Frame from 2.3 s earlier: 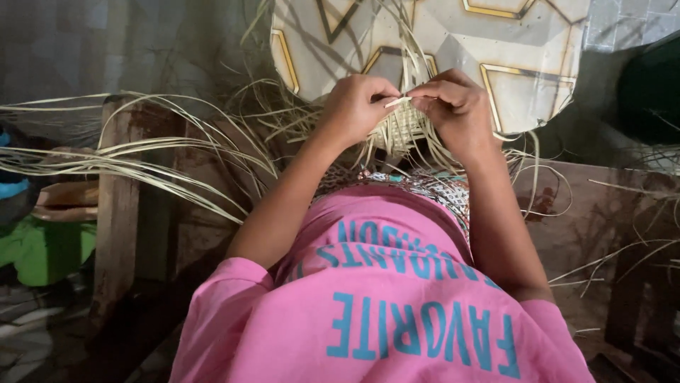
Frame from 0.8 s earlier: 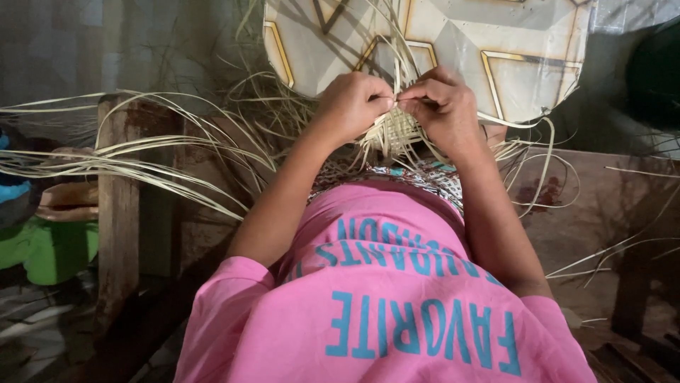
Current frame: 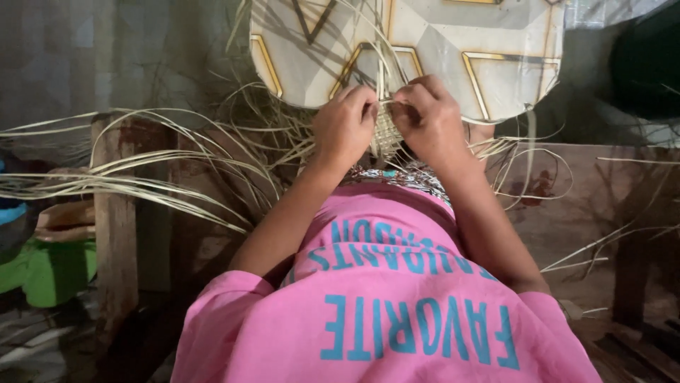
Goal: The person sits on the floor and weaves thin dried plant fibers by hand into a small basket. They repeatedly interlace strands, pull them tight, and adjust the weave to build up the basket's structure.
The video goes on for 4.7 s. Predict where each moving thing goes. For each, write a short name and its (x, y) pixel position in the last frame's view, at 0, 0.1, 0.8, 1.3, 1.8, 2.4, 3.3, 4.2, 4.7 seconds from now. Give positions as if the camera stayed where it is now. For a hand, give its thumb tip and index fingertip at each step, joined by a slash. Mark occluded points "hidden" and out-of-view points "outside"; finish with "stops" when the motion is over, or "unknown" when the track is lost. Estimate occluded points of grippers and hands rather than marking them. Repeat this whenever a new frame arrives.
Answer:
right hand: (396, 105)/(396, 98) (389, 107)/(386, 105) (462, 84)/(448, 69) (387, 107)/(382, 103) (455, 84)/(458, 85) (486, 95)/(484, 96) (490, 100)/(494, 91) (497, 98)/(491, 99) (499, 89)/(494, 99)

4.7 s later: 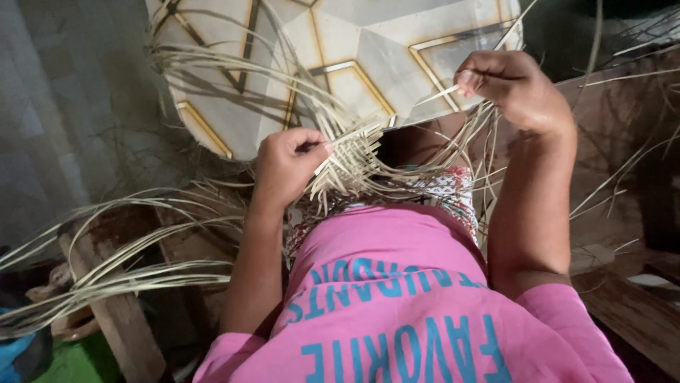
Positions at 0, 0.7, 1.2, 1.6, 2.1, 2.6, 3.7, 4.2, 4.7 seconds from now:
right hand: (462, 77)/(459, 89) (458, 57)/(450, 70) (452, 60)/(449, 72) (457, 76)/(457, 80) (464, 82)/(443, 84) (386, 115)/(378, 117) (391, 130)/(391, 126) (346, 137)/(343, 135) (341, 144)/(338, 140)

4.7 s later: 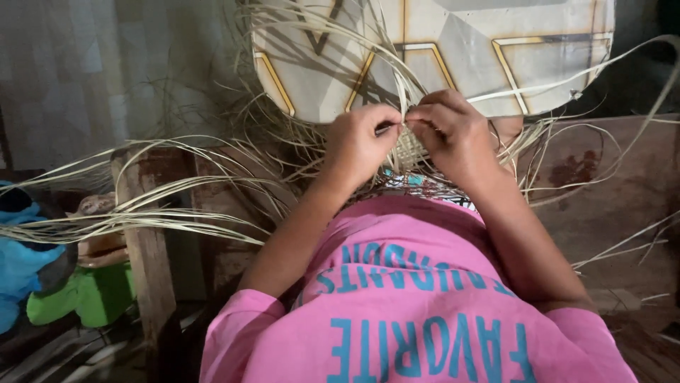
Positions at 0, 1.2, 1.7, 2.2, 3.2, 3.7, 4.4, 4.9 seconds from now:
small woven fiber basket piece: (405, 149) (406, 147) (405, 148) (404, 136) (389, 143) stops
left hand: (400, 129)/(406, 120) (398, 126)/(399, 121) (399, 128)/(401, 121) (383, 108)/(391, 118) (393, 121)/(395, 117) stops
right hand: (410, 120)/(409, 116) (427, 158)/(426, 151) (414, 140)/(414, 137) unknown

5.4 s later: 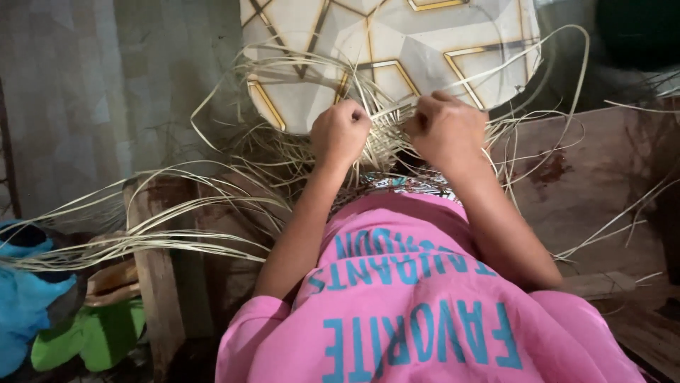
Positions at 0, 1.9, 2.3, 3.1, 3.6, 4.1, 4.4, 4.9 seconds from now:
single dried fiber strand: hidden hidden (624, 146) (630, 92) (573, 94) (498, 125) (480, 127) (458, 123)
left hand: (366, 121)/(368, 123) (368, 122)/(373, 116) (364, 120)/(370, 115) (371, 135)/(369, 115) (375, 148)/(361, 99) (467, 174)/(470, 156) (452, 169)/(458, 161) (441, 158)/(444, 152)

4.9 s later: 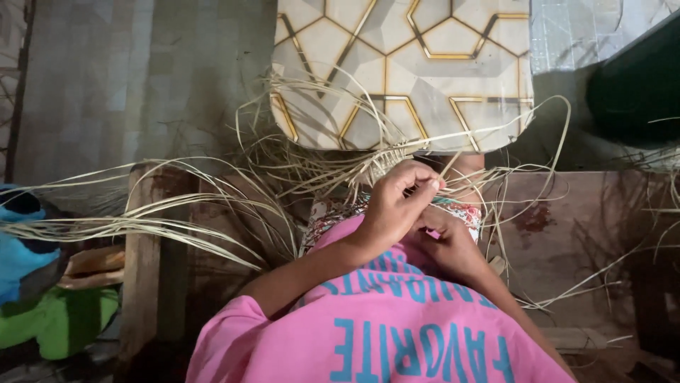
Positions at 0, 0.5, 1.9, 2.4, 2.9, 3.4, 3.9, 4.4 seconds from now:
single dried fiber strand: (455, 157) (471, 156) (403, 153) (406, 162) (404, 165) (386, 152) (391, 163) (408, 176)
left hand: (436, 185)/(440, 181) (440, 193)/(438, 191) (407, 209)/(408, 189) (407, 207)/(407, 200) (410, 209)/(409, 201) (403, 187)/(400, 182) (399, 188)/(396, 185) (393, 178)/(395, 179)
right hand: (411, 237)/(405, 235) (450, 205)/(454, 186) (414, 207)/(413, 198) (406, 215)/(409, 212) (407, 234)/(410, 235) (401, 243)/(399, 239) (394, 221)/(399, 230) (407, 204)/(405, 217)

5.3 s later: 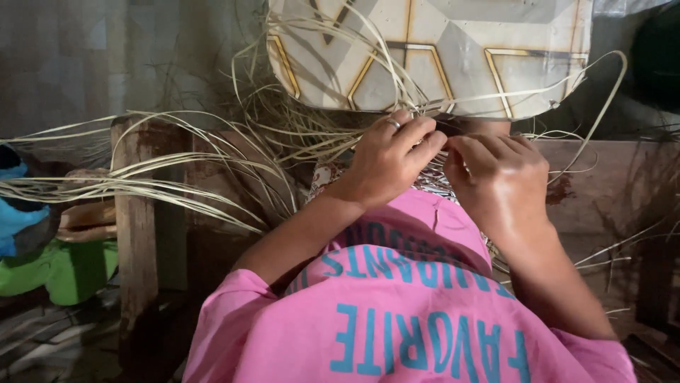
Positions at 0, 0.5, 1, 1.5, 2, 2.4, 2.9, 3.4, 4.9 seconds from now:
small woven fiber basket piece: (416, 119) (418, 117) (407, 125) (406, 132) (405, 127) (403, 127) (404, 128) (401, 130) (403, 123)
left hand: (433, 130)/(438, 137) (419, 132)/(443, 127) (398, 122)/(406, 101) (391, 124)/(392, 116) (393, 118)/(394, 109) (392, 118)/(395, 110) (396, 116)/(400, 109) (393, 110)/(395, 108) (389, 106)/(389, 101)
right hand: (460, 144)/(454, 148) (565, 77)/(555, 77) unknown

